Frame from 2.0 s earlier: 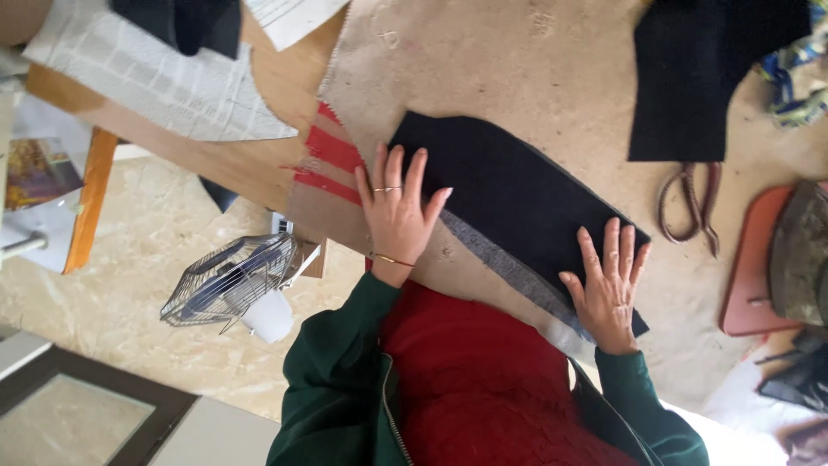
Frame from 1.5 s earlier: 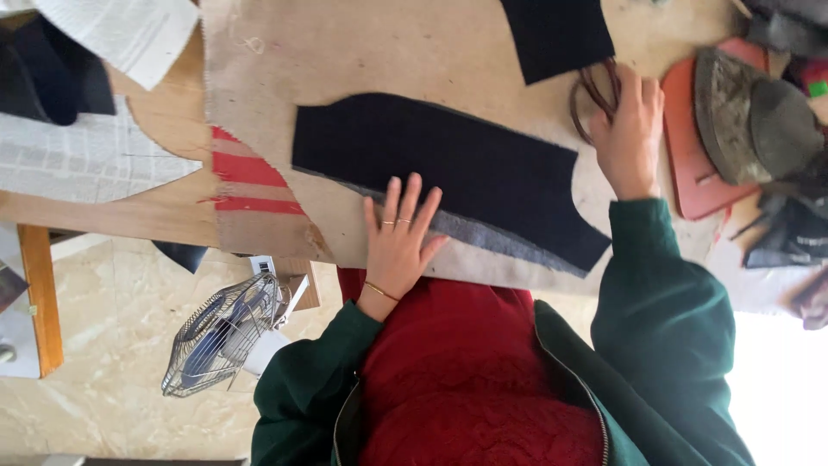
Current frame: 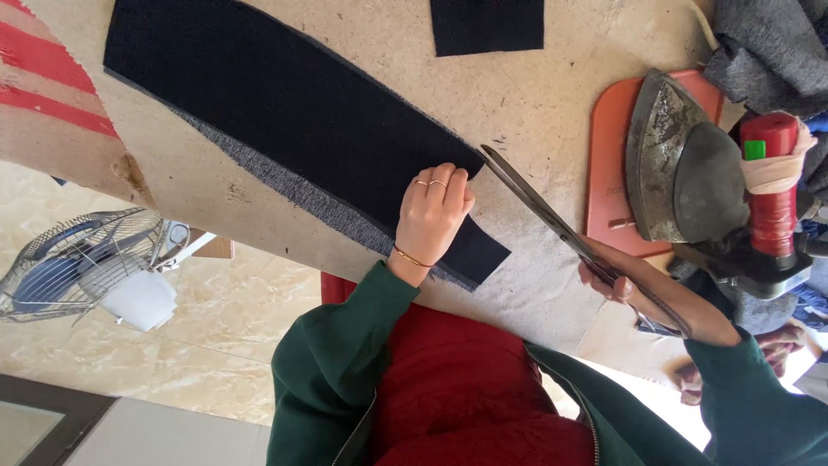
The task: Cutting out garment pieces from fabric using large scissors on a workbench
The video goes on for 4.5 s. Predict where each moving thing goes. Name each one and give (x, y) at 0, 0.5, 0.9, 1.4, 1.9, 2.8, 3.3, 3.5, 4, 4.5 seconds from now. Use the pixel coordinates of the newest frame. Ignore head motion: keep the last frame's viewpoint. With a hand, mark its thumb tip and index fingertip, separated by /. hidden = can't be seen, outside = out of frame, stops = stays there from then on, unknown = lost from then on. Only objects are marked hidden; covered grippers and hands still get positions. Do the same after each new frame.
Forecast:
large tailor's scissors: (576, 242) (562, 214) (553, 210) (518, 187) (500, 176) (487, 167) (478, 156) (474, 155) (459, 135) (445, 129)
left hand: (453, 179)/(462, 178) (459, 182)/(465, 182) (454, 184)/(463, 184) (452, 185)/(461, 191) (457, 183)/(463, 189) (464, 187)/(462, 198) stops
right hand: (619, 286)/(572, 239) (578, 237)/(554, 200) (571, 244)/(552, 201) (540, 217)/(512, 174) (523, 210)/(498, 174) (507, 192)/(486, 177) (482, 170)/(473, 155) (483, 175)/(474, 162) (459, 145)/(460, 143) (446, 140)/(454, 142)

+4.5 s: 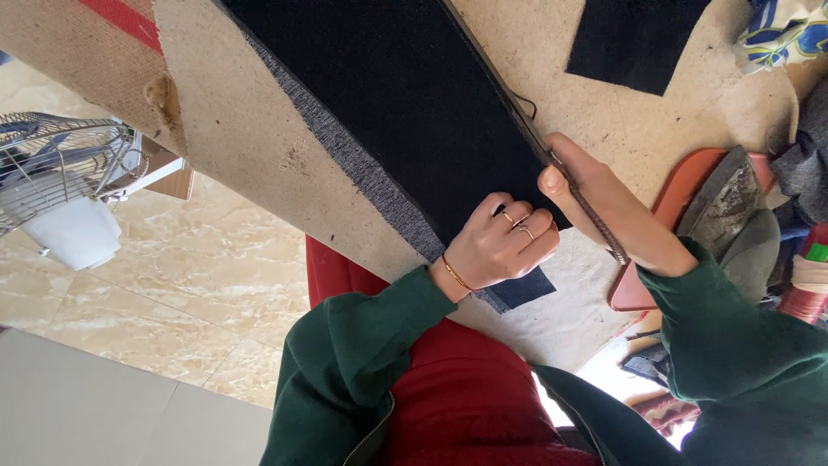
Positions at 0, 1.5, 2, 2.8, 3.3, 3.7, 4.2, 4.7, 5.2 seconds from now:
large tailor's scissors: (543, 150) (601, 324) (592, 399) (543, 381) (538, 375) (529, 361) (516, 333) (503, 311) (498, 302)
heathered gray fabric strip: (349, 158) (349, 158) (349, 158) (374, 194) (381, 198) (387, 197) (386, 192) (388, 194) (392, 213)
left hand: (557, 223)/(545, 234) (506, 332)/(515, 328) (538, 306)/(544, 236) (490, 330)/(489, 322) (490, 321)/(484, 318) (490, 320)/(484, 321) (487, 319)/(483, 319) (487, 323)/(484, 322) (443, 299)/(426, 270)
right hand: (543, 163)/(535, 162) (639, 372)/(575, 328) (638, 445)/(564, 403) (563, 422)/(521, 371) (555, 413)/(514, 355) (550, 394)/(515, 363) (530, 357)/(511, 359) (522, 333)/(511, 349) (516, 322)/(513, 340)

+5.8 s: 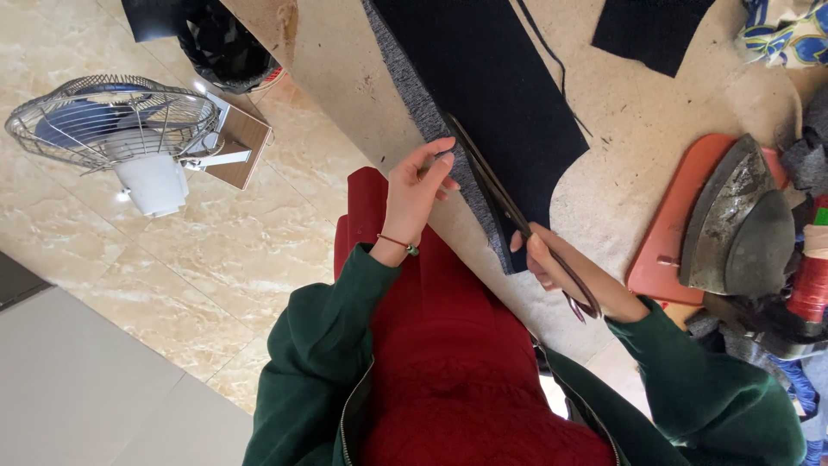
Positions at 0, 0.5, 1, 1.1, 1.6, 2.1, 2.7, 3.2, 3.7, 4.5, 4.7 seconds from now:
large tailor's scissors: (512, 214) (496, 191) (494, 191) (491, 187) (471, 164) (447, 129) (428, 90) (414, 61) (406, 42) (655, 105) (655, 168)
heathered gray fabric strip: (437, 136) (426, 118) (421, 110) (420, 110) (424, 114) (422, 109) (420, 107) (419, 108) (417, 107) (602, 3) outside
left hand: (448, 154)/(451, 139) (444, 154)/(451, 140) (433, 137)/(437, 117) (431, 139)/(437, 120) (429, 139)/(435, 120) (428, 138)/(436, 120) (428, 140)/(437, 121) (421, 141)/(433, 123) (421, 142)/(436, 125) (596, 47)/(631, 8) outside
right hand: (530, 227)/(524, 257) (513, 201)/(502, 233) (510, 201)/(498, 230) (507, 197)/(496, 225) (490, 180)/(485, 212) (464, 135)/(465, 174) (447, 103)/(446, 141) (420, 97)/(424, 120) (414, 48)/(425, 76) (617, 138)/(633, 142) (621, 194)/(625, 185)

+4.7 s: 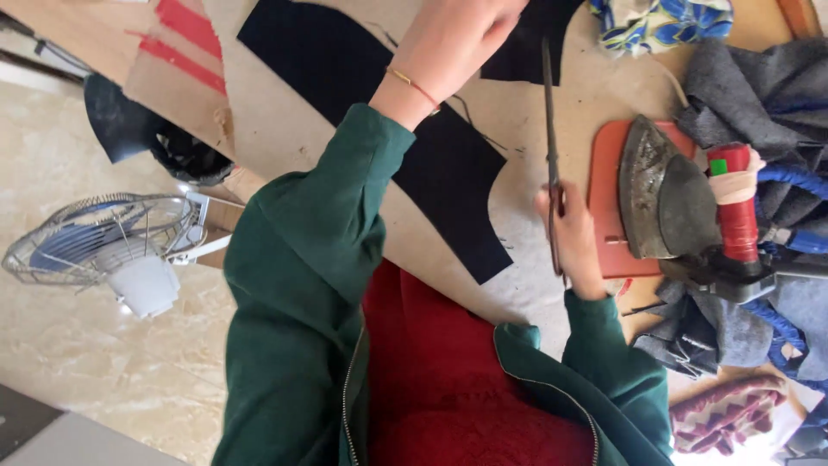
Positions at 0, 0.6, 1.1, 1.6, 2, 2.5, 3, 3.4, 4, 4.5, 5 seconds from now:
large tailor's scissors: (554, 168) (550, 173) (528, 123) (588, 73) (579, 59) (573, 76) (573, 76) (573, 76) (573, 76) (573, 76) (581, 69)
black fabric panel with smooth gray back: (420, 155) (420, 155) (420, 155) (420, 155) (404, 139) (401, 138) (392, 135) outside outside outside outside
navy fabric panel with heathered gray back: (530, 41) (530, 41) (530, 41) (530, 41) (530, 41) (530, 41) (530, 41) (530, 41) (476, 52) (446, 102) (440, 100)
heathered gray fabric strip: (438, 42) outside (47, 88) hidden hidden hidden hidden hidden hidden hidden hidden
thin dark fabric sliver: (471, 119) (433, 34) hidden hidden hidden hidden hidden hidden hidden hidden hidden
left hand: (502, 9)/(485, 29) (404, 31)/(405, 30) (18, 85)/(10, 77) outside (328, 41)/(318, 13) (321, 26)/(318, 21) (283, 84)/(285, 91) outside outside outside outside
right hand: (540, 196)/(546, 188) (531, 209)/(554, 198) (504, 153)/(516, 152) (559, 104)/(596, 87) (542, 104)/(585, 79) (433, 158)/(464, 141) (433, 166)/(490, 140) (457, 104)/(484, 82) (457, 222)/(443, 220) (498, 205)/(518, 202) (581, 94)/(614, 52)

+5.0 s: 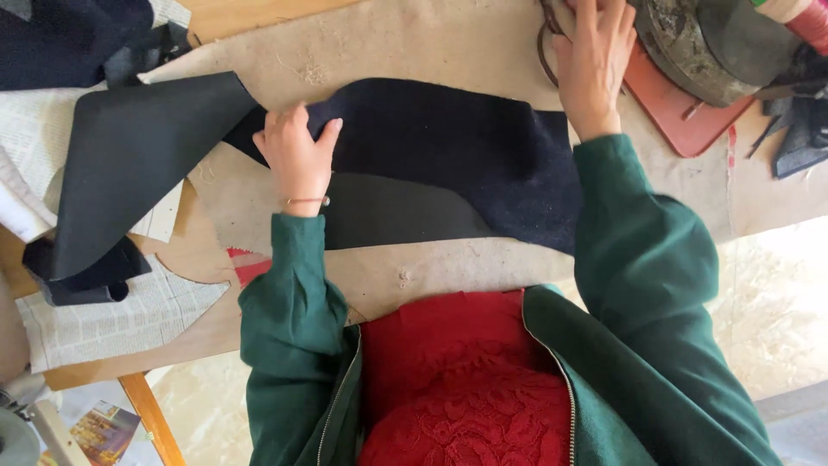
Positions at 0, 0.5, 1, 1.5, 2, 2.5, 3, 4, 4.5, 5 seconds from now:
large tailor's scissors: (554, 26) (570, 45) stops
black fabric panel with smooth gray back: (401, 214) (401, 214) hidden hidden hidden hidden hidden (446, 192) (389, 167) (446, 158)
navy fabric panel with heathered gray back: (453, 149) (468, 250) (434, 201) (436, 202) (433, 202) (433, 206) (434, 201) (486, 228) (303, 101) (362, 117)
left hand: (335, 120)/(311, 130) (332, 294)/(325, 284) (318, 218)/(286, 206) (319, 226)/(282, 209) (316, 222)/(279, 207) (314, 218)/(275, 205) (371, 212)/(358, 195) (324, 207)/(304, 201) (397, 301)/(410, 307) (534, 297)/(520, 275)
right hand: (568, 41)/outside (566, 231)/(566, 221) (553, 207)/(564, 204) (550, 203)/(566, 201) (549, 204)/(571, 205) (551, 202)/(569, 208) (543, 192)/(560, 174) (531, 165)/(539, 145) unknown

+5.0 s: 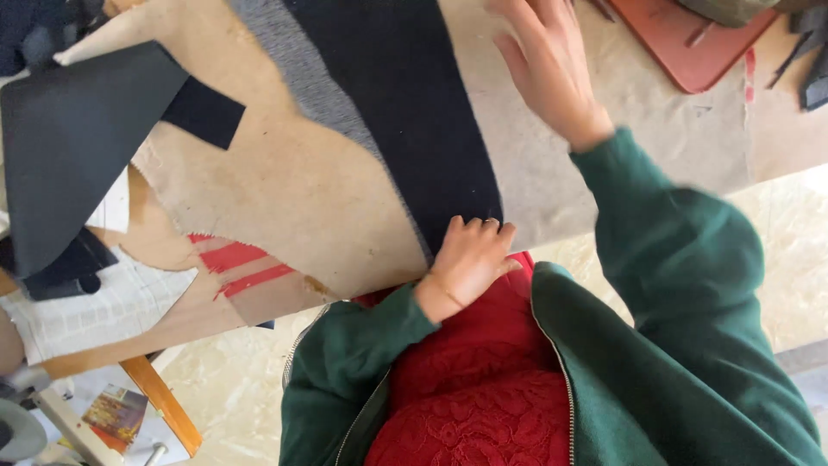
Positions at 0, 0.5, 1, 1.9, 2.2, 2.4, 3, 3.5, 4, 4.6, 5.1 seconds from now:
large tailor's scissors: (604, 8) (604, 8) (604, 8) (604, 8) (604, 8) hidden hidden hidden outside (595, 268) (539, 303)
black fabric panel with smooth gray back: (408, 116) (424, 99) stops
navy fabric panel with heathered gray back: (310, 78) (294, 51) stops
left hand: (516, 263)/(499, 241) (449, 115)/(436, 55) (465, 143)/(458, 99) (447, 64)/(434, 48) (469, 85)/(458, 40) (479, 97)/(458, 30) (512, 190)/(510, 138) (492, 284)/(491, 251) (453, 90)/(435, 70) (484, 254)/(487, 238) (481, 242)/(484, 239)

